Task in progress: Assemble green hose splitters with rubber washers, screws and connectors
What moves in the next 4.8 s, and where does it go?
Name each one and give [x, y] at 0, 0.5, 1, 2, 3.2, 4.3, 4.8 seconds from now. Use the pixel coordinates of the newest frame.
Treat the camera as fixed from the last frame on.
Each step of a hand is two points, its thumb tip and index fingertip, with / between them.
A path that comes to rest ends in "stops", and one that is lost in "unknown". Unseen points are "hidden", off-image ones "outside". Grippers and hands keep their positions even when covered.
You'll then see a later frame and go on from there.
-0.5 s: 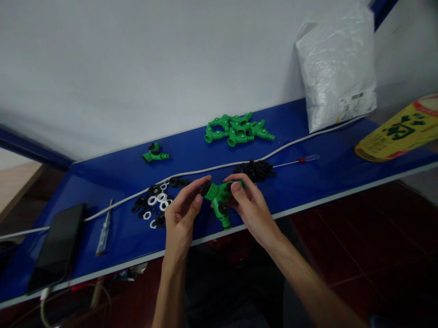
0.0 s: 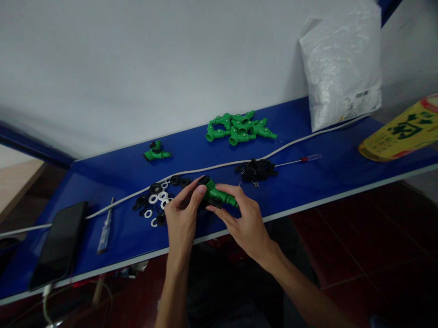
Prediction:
green Y hose splitter: [216, 194] [199, 213] [211, 199] [217, 231] [218, 229] [237, 226] [228, 210]
black threaded connector ring: [203, 182] [195, 193] [196, 192] [204, 211] [202, 213] [216, 211] [211, 203]
left hand: [204, 184]/[203, 179] [185, 190]/[207, 189] [191, 189]/[199, 191] [202, 209]/[212, 208] [196, 213]/[211, 218] [208, 210]/[220, 211] [169, 213]/[175, 209]
right hand: [209, 208]/[213, 192] [214, 202]/[211, 200] [211, 228]/[241, 185] [231, 196]/[211, 233] [227, 218]/[208, 249] [215, 232]/[216, 216] [217, 206]/[219, 204]

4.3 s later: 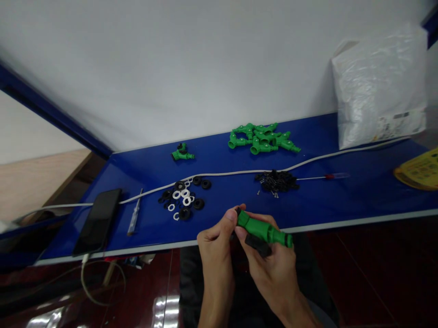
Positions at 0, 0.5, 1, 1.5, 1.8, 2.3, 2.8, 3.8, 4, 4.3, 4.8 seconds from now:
green Y hose splitter: [259, 230] [251, 214] [249, 201] [250, 201] [250, 202] [246, 200] [249, 193] [249, 194] [249, 194] [249, 195] [245, 196]
black threaded connector ring: [237, 213] [235, 204] [235, 194] [236, 195] [236, 196] [234, 194] [236, 189] [237, 192] [236, 194] [235, 198] [231, 198]
white rubber washer: [177, 216] [177, 216] [177, 216] [177, 216] [177, 215] [184, 195] [229, 186] [238, 190] [237, 193] [234, 197] [230, 195]
left hand: [232, 210]/[240, 214] [195, 207]/[198, 206] [189, 199]/[184, 200] [174, 207]/[170, 205] [178, 221]/[174, 214] [184, 197]/[181, 192] [226, 192]/[222, 187] [233, 199]/[234, 189] [225, 197]/[227, 189] [227, 192]/[233, 184] [228, 193]/[233, 191]
right hand: [237, 231]/[239, 217] [243, 208]/[241, 207] [244, 197]/[242, 196] [245, 198]/[243, 196] [245, 198]/[243, 196] [242, 196]/[237, 195] [247, 196]/[242, 188] [246, 199]/[240, 189] [246, 200]/[239, 189] [244, 203]/[241, 190] [237, 204]/[239, 185]

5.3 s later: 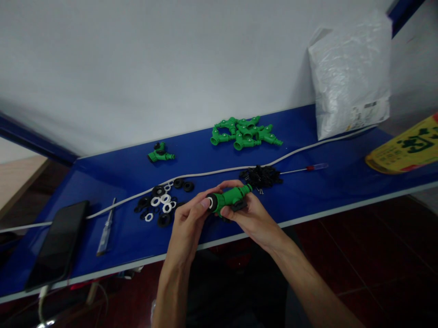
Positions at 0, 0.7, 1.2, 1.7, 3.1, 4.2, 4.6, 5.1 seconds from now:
green Y hose splitter: [228, 200] [224, 192] [219, 188] [220, 192] stops
black threaded connector ring: [212, 202] [208, 199] [212, 196] [222, 198] [224, 199] [211, 204] [210, 206] [217, 201]
white rubber washer: [210, 202] [206, 199] [211, 197] [222, 198] [224, 198] [209, 204] [208, 206] [215, 201]
left hand: [209, 198]/[217, 190] [207, 197]/[210, 190] [209, 196]/[209, 187] [224, 206]/[224, 183] [226, 205]/[227, 186] [208, 202]/[215, 194] [207, 204]/[211, 194] [212, 201]/[214, 190]
right hand: [219, 211]/[221, 190] [213, 207]/[228, 181] [214, 203]/[218, 173] [220, 199]/[215, 178] [219, 200]/[214, 184] [212, 214]/[211, 180] [213, 214]/[210, 184] [214, 210]/[213, 183]

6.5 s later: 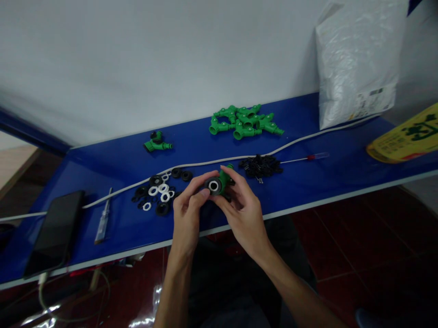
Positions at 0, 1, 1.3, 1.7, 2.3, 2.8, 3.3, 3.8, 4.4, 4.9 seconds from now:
green Y hose splitter: [222, 181] [218, 182] [215, 183] [220, 180] [207, 180] [174, 144] [165, 152] stops
black threaded connector ring: [214, 186] [213, 186] [210, 189] [206, 193] [192, 196] [166, 153] [167, 159] stops
white rubber washer: [214, 186] [213, 186] [209, 187] hidden hidden hidden [167, 159] stops
green Y hose splitter: [244, 131] [244, 131] [244, 131] [244, 131] [244, 131] [244, 131] [244, 131] [237, 141] [225, 158] [211, 198]
left hand: [205, 189]/[214, 174] [198, 184]/[204, 179] [202, 190]/[206, 178] [207, 187]/[211, 178] [205, 187]/[209, 176] [210, 187]/[219, 184] [212, 187]/[221, 184] [214, 186]/[222, 184] [196, 196]/[200, 188] [215, 206]/[207, 189]
right hand: [212, 195]/[220, 169] [218, 191]/[214, 169] [217, 191]/[217, 171] [221, 190]/[227, 167] [222, 188]/[222, 165] [182, 145]/[183, 140] [191, 146]/[195, 143] [213, 134]/[211, 128] [221, 170]/[222, 156] [245, 165]/[242, 159]

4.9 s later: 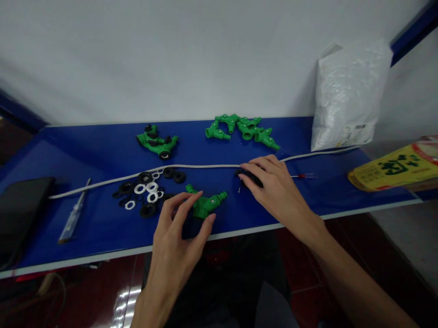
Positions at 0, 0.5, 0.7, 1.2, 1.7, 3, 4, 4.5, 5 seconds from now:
green Y hose splitter: [204, 204] [203, 206] [203, 206] [207, 207] [208, 211] [213, 208] [209, 207] [209, 207] [213, 208]
black valve knob: hidden hidden [231, 180] [230, 196] [212, 195] hidden hidden [218, 197] [217, 197]
small metal screw: hidden hidden hidden hidden hidden [246, 189] [228, 194] [218, 197] [217, 197]
left hand: [208, 213]/[202, 194] [206, 218]/[200, 201] [205, 217]/[200, 200] [211, 216]/[210, 198] [215, 215]/[207, 201] [220, 216]/[221, 196] [220, 204]/[218, 191] [220, 205]/[217, 194] [219, 207]/[220, 198]
right hand: [242, 175]/[240, 168] [234, 169]/[228, 169] [231, 178]/[228, 173] [233, 199]/[228, 190] [205, 198]/[208, 200] [249, 191]/[247, 190] [221, 195]/[215, 198] [225, 200]/[208, 192] [302, 182]/[298, 174]

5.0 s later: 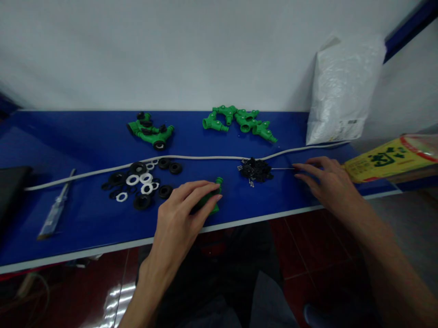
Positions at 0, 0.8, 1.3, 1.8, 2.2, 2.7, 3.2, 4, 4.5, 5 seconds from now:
screwdriver with clear red handle: [295, 168] [269, 170] [248, 163] [248, 166] [234, 161] [223, 162] [227, 165] hidden hidden hidden
left hand: [217, 197]/[218, 188] [217, 193]/[215, 179] [216, 191]/[218, 186] [214, 191]/[217, 187] [214, 190]/[215, 188] [216, 189]/[216, 184] [215, 190]/[215, 186] [216, 189]/[217, 184] [216, 189]/[214, 184] [217, 189]/[219, 187]
right hand: [296, 174]/[292, 167] [261, 172]/[263, 168] [237, 170]/[242, 166] [235, 172]/[247, 169] [232, 164]/[227, 166] [242, 171]/[224, 181] [251, 174]/[226, 180] [260, 174]/[230, 191] [257, 157]/[223, 178] [291, 185]/[219, 162]

